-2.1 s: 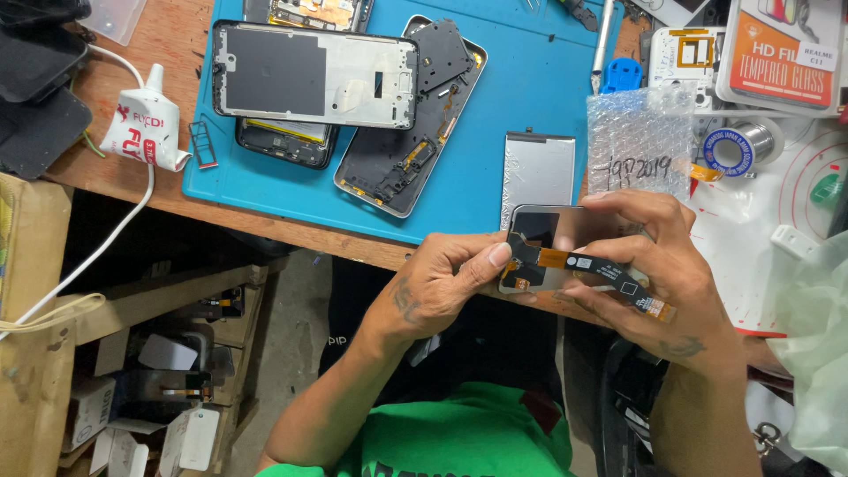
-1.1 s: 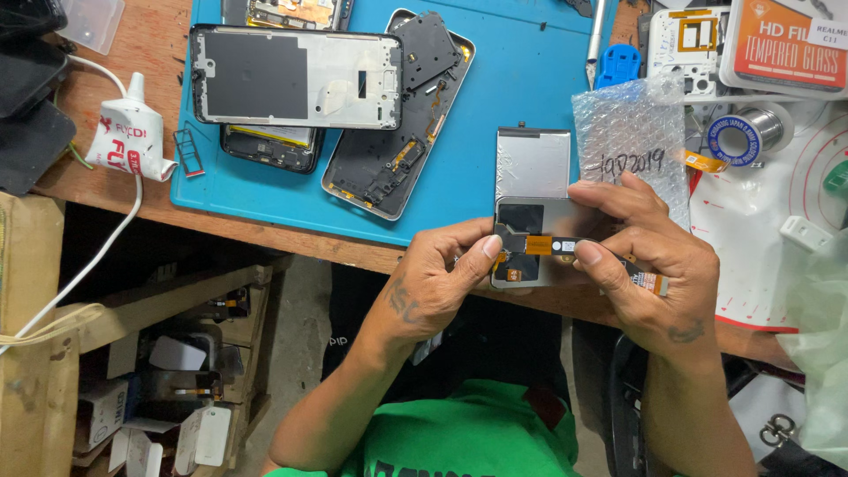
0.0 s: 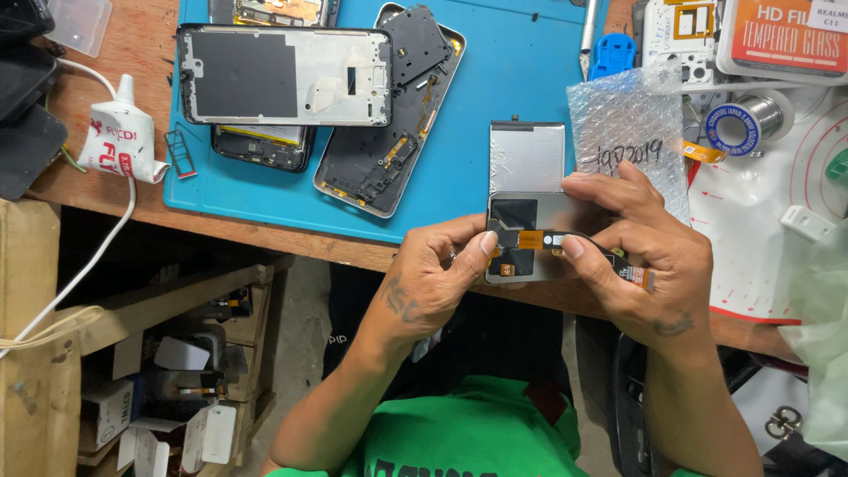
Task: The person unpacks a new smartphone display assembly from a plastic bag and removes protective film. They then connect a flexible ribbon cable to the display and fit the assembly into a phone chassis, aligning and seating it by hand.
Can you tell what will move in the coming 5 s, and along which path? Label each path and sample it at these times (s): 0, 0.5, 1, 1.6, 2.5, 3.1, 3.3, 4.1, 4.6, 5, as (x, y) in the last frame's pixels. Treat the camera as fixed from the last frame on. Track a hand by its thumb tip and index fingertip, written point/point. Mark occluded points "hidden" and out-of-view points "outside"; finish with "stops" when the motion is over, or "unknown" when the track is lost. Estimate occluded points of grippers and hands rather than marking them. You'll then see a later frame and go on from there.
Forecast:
smartphone display assembly with ribbon cable: (578, 236) (577, 235) (576, 234) (579, 235) (578, 236) (574, 235) (574, 235) (591, 205) (664, 274) (719, 331)
left hand: (494, 237)/(520, 225) (494, 235)/(519, 228) (495, 232)/(517, 240) (498, 233)/(522, 229) (474, 232)/(516, 224) (506, 239)/(522, 237) (504, 235)/(517, 239) (494, 230)/(501, 213) (531, 272)/(531, 257) (542, 321)/(558, 298)
right hand: (566, 244)/(577, 249) (562, 240)/(582, 250) (560, 239)/(584, 250) (591, 278)/(642, 224) (508, 330)/(510, 246) (524, 315)/(518, 243) (540, 313)/(539, 236) (627, 297)/(635, 240) (633, 357)/(662, 246) (699, 416)/(685, 237)

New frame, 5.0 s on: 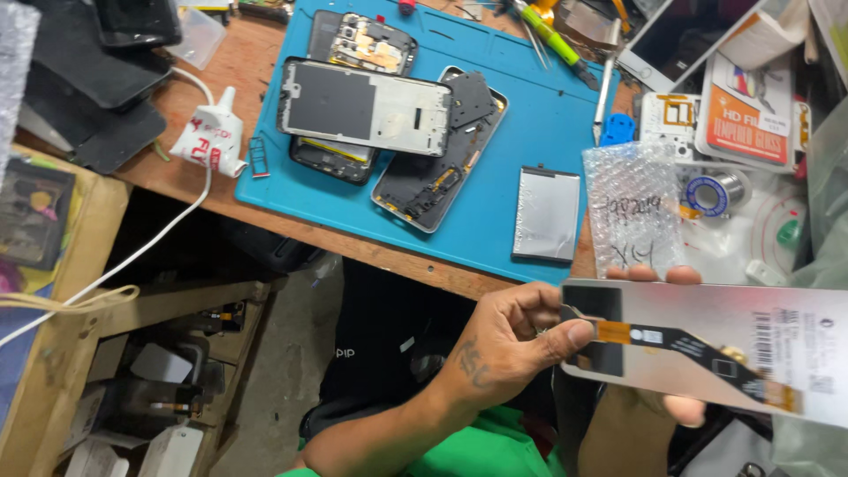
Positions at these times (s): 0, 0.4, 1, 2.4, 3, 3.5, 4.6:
smartphone display assembly with ribbon cable: (709, 343) (714, 312) (703, 263) (660, 244) (645, 241) (615, 239) (626, 244)
left hand: (579, 325)/(585, 313) (226, 219)/(180, 122) (279, 305)/(235, 233) (526, 322)/(560, 330) (393, 288)/(334, 301) (324, 267)/(257, 289) (306, 159)/(267, 38)
right hand: (694, 420)/(675, 280) (764, 374)/(742, 262) (729, 331)/(673, 230) (658, 299)/(624, 211) (647, 298)/(611, 216) (639, 294)/(606, 215) (647, 296)/(604, 221)

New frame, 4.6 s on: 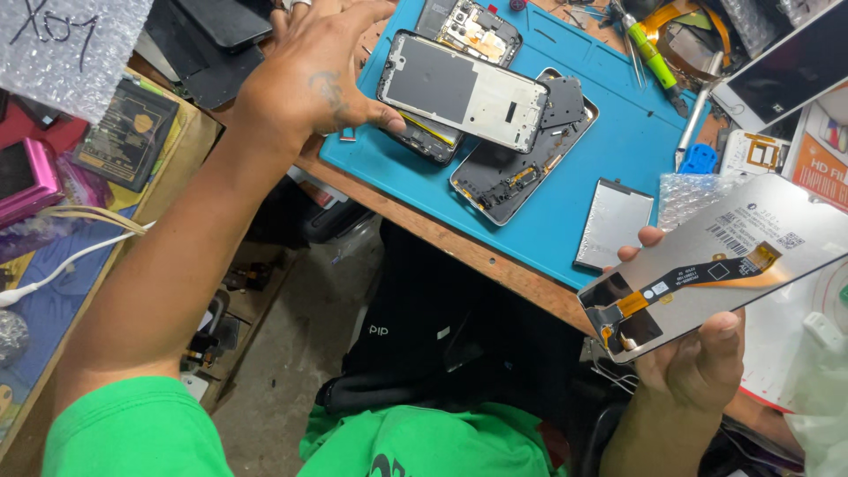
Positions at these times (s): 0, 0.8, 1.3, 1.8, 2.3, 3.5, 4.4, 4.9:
smartphone display assembly with ribbon cable: (716, 268) (707, 268) (720, 285) (820, 257) (724, 262) (671, 236) (656, 232) (654, 231)
black and silver phone chassis frame: (462, 91) (488, 89) (548, 69) (580, 208) (580, 196) (633, 235) (631, 234) (626, 234)
left hand: (397, 131)/(391, 7) (451, 135)/(435, 18) (545, 98)/outside (582, 223)/(575, 92) (584, 225)/(571, 85) (655, 266)/(626, 130) (649, 268)/(627, 141) (641, 268)/(621, 141)
right hand: (738, 321)/(688, 243) (721, 317)/(676, 238) (737, 330)/(683, 246) (809, 332)/(785, 241) (683, 329)/(788, 242) (656, 317)/(723, 202) (643, 318)/(714, 200) (638, 312)/(708, 197)

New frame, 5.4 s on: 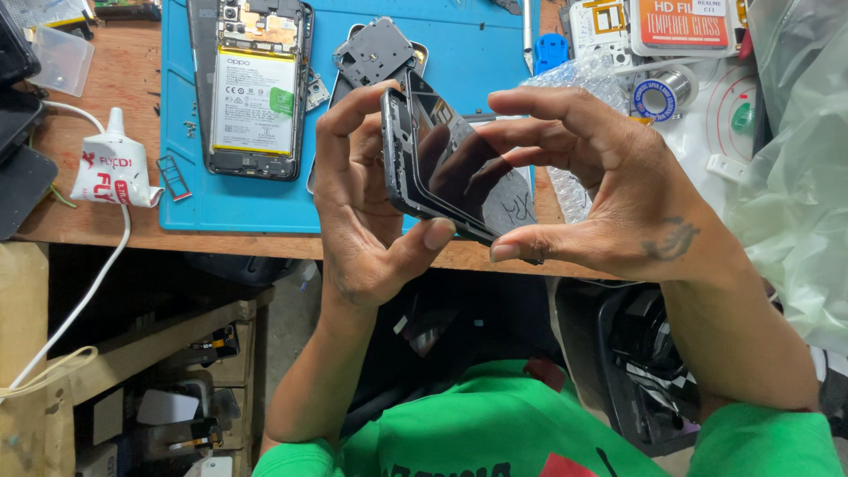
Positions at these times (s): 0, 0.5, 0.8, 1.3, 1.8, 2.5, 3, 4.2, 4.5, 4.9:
smartphone display assembly with ribbon cable: (466, 164) (466, 162) (463, 165) (457, 172) (454, 182) (423, 243) (403, 250) (411, 247) stops
black and silver phone chassis frame: (454, 175) (454, 172) (452, 173) (451, 176) (450, 185) (421, 244) (402, 251) (408, 248) stops
left hand: (449, 222)/(382, 86) (446, 222)/(379, 85) (441, 226)/(376, 91) (447, 237)/(370, 90) (468, 266)/(406, 116) (420, 327)/(345, 135) (430, 322)/(272, 138) (437, 321)/(314, 163) (444, 317)/(320, 168) (450, 315)/(328, 168)
right hand: (498, 255)/(495, 102) (499, 255)/(496, 102) (496, 257)/(496, 104) (492, 254)/(490, 107) (492, 273)/(498, 113) (549, 205)/(498, 193) (494, 273)/(458, 232) (497, 278)/(453, 242) stops

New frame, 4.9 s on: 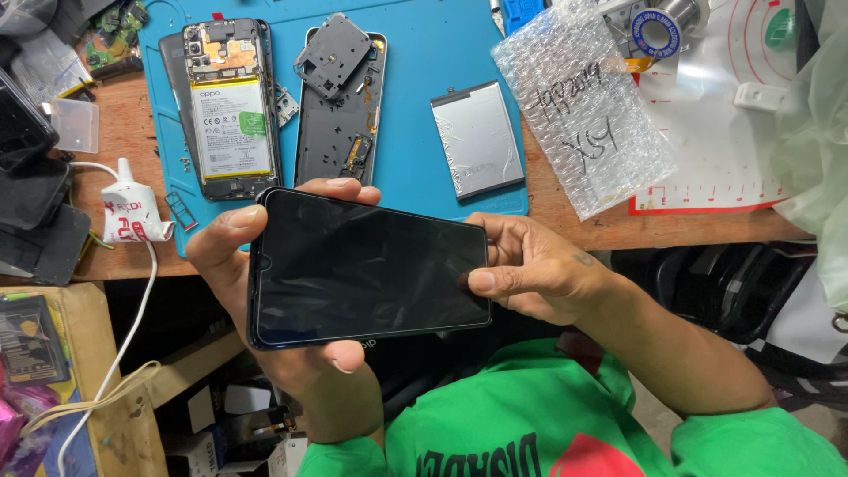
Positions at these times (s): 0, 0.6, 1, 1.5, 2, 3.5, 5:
smartphone display assembly with ribbon cable: (370, 269) (371, 269) (378, 271) (381, 276) (451, 256) (481, 271) (469, 291)
black and silver phone chassis frame: (368, 270) (368, 272) (376, 275) (379, 279) (451, 256) (481, 271) (469, 291)
left hand: (354, 364)/(252, 213) (346, 372)/(256, 211) (336, 393)/(252, 177) (302, 423)/(230, 179) (312, 285)/(342, 263) (383, 263)/(382, 275) (379, 256)/(394, 238)
right hand: (478, 279)/(438, 244) (481, 278)/(434, 239) (472, 281)/(438, 245) (481, 292)/(445, 239) (543, 302)/(540, 261) (552, 321)/(554, 291) (553, 329)/(557, 299)

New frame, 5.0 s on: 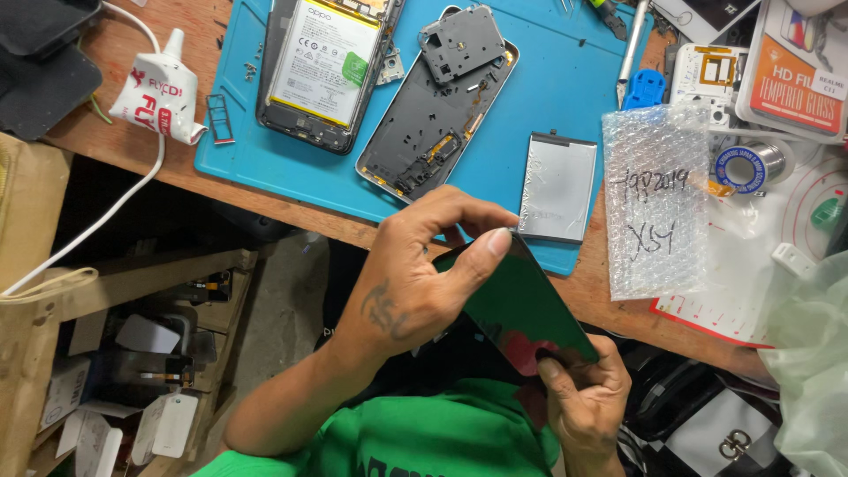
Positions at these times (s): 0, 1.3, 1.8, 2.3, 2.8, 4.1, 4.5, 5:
smartphone display assembly with ribbon cable: (514, 305) (517, 307) (518, 314) (528, 307) (538, 306) (571, 239) (581, 238) (606, 197)
black and silver phone chassis frame: (514, 305) (517, 307) (518, 314) (528, 307) (538, 306) (570, 239) (580, 238) (605, 197)
left hand: (503, 242)/(505, 229) (492, 230)/(512, 237) (506, 246)/(505, 244) (495, 223)/(500, 220) (515, 256)/(511, 255) (543, 263)/(522, 250) (564, 255)/(536, 238) (579, 275)/(561, 228)
right hand: (546, 363)/(562, 339) (551, 364)/(566, 337) (548, 369)/(563, 342) (570, 366)/(581, 339) (580, 360)/(588, 329) (613, 319)/(612, 280) (611, 321)/(611, 269) (616, 297)/(635, 271)

